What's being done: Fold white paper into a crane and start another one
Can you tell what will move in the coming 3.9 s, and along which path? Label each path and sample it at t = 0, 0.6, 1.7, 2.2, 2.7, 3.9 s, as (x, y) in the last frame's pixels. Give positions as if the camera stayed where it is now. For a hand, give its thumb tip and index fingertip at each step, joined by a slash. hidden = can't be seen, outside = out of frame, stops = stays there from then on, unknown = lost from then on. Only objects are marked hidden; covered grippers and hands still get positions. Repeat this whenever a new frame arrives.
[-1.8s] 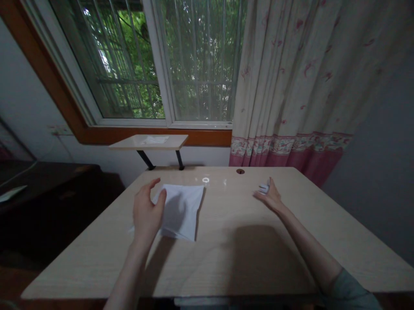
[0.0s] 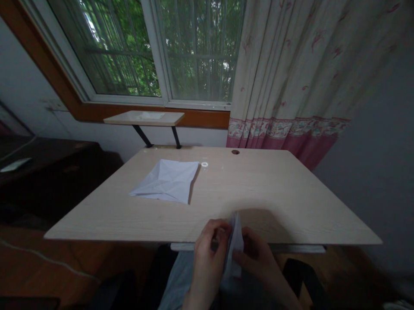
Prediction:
white origami paper: (234, 246) (242, 226) (239, 235) (246, 222) (228, 229) (251, 269)
left hand: (225, 228)/(226, 229) (241, 249)/(243, 238) (224, 237)/(229, 240) (222, 257)/(241, 253) (215, 237)/(221, 229) (227, 255)/(237, 256)
right hand: (233, 248)/(230, 239) (237, 241)/(239, 232) (244, 237)/(236, 231) (253, 218)/(251, 223) (226, 239)/(231, 248) (251, 269)/(241, 261)

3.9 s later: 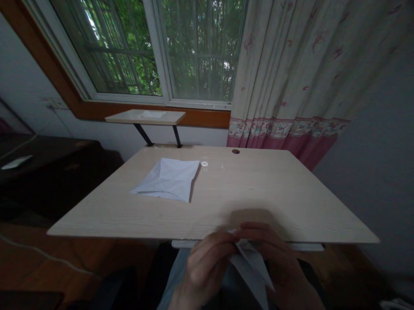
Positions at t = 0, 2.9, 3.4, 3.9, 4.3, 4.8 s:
white origami paper: (251, 265) (227, 237) (209, 203) (168, 176) (171, 182) (169, 178)
left hand: (227, 251)/(237, 253) (202, 211)/(201, 214) (203, 201)/(194, 188) (152, 171)/(159, 168) (152, 185)/(153, 170) (147, 180)/(146, 175)
right hand: (251, 265)/(241, 257) (253, 303)/(232, 276) (207, 220)/(205, 187) (172, 186)/(174, 175) (181, 195)/(180, 183) (173, 193)/(176, 179)

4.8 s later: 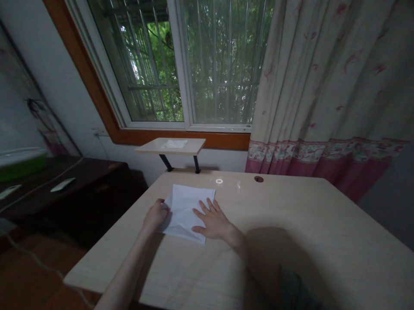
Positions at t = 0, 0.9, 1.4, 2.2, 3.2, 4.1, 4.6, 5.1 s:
white origami paper: (188, 212) (191, 209) (191, 209) (191, 209) (191, 209) (190, 208) (192, 206) (218, 191)
left hand: (166, 209)/(165, 203) (246, 261)/(246, 236) (247, 263)/(244, 237) (246, 262)/(244, 237) (188, 202)/(194, 198) (176, 209)/(177, 205) (173, 206)/(173, 204) (194, 193)/(197, 193)
right hand: (192, 231)/(195, 211) (268, 268)/(265, 241) (265, 266)/(263, 241) (266, 265)/(263, 240) (217, 211)/(212, 210) (208, 214)/(207, 214) (211, 211)/(210, 211) unknown

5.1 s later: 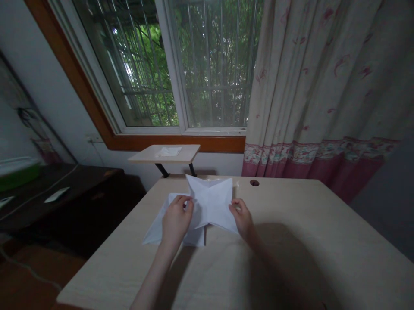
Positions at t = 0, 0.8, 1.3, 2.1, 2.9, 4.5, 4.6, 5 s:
white origami paper: (211, 204) (247, 220) (248, 224) (248, 228) (248, 229) (254, 233) (254, 234) (255, 238)
left hand: (190, 201)/(193, 201) (231, 224)/(232, 221) (230, 229)/(235, 226) (219, 216)/(220, 208) (227, 223)/(224, 205) (225, 216)/(216, 197) (222, 213)/(218, 198) (218, 209)/(231, 213)

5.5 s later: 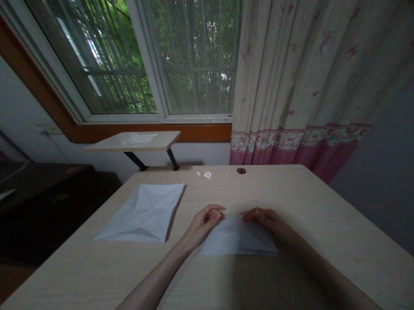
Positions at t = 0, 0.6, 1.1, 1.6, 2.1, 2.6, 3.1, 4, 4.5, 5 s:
white origami paper: (238, 235) (235, 235) (236, 231) (234, 229) (232, 229) (234, 226) (238, 224) (234, 222) (237, 228) (239, 236)
left hand: (220, 214)/(224, 210) (230, 233)/(232, 220) (229, 232)/(233, 219) (229, 233)/(233, 215) (230, 232)/(224, 211) (230, 231)/(224, 208) (234, 237)/(231, 214) (230, 232)/(230, 232) (223, 226)/(229, 222) (217, 223)/(223, 215)
right hand: (255, 212)/(246, 221) (244, 233)/(235, 221) (248, 233)/(234, 219) (238, 236)/(234, 214) (239, 241)/(234, 213) (247, 232)/(242, 207) (247, 226)/(244, 202) (247, 241)/(237, 217) (253, 226)/(239, 218) (259, 220)/(254, 208)

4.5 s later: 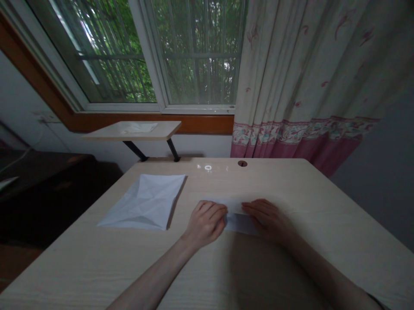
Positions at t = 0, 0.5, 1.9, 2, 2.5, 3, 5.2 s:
white origami paper: (237, 218) (239, 226) (232, 209) (232, 211) (233, 211) (234, 209) (229, 225)
left hand: (223, 216)/(229, 212) (217, 213)/(224, 205) (218, 210)/(223, 202) (220, 211)/(224, 202) (230, 231)/(230, 205) (231, 236)/(231, 206) (217, 199)/(215, 186)
right hand: (252, 217)/(239, 209) (259, 211)/(254, 199) (251, 203)/(243, 190) (249, 206)/(242, 196) (247, 208)/(246, 198) (250, 205)/(247, 190) unknown

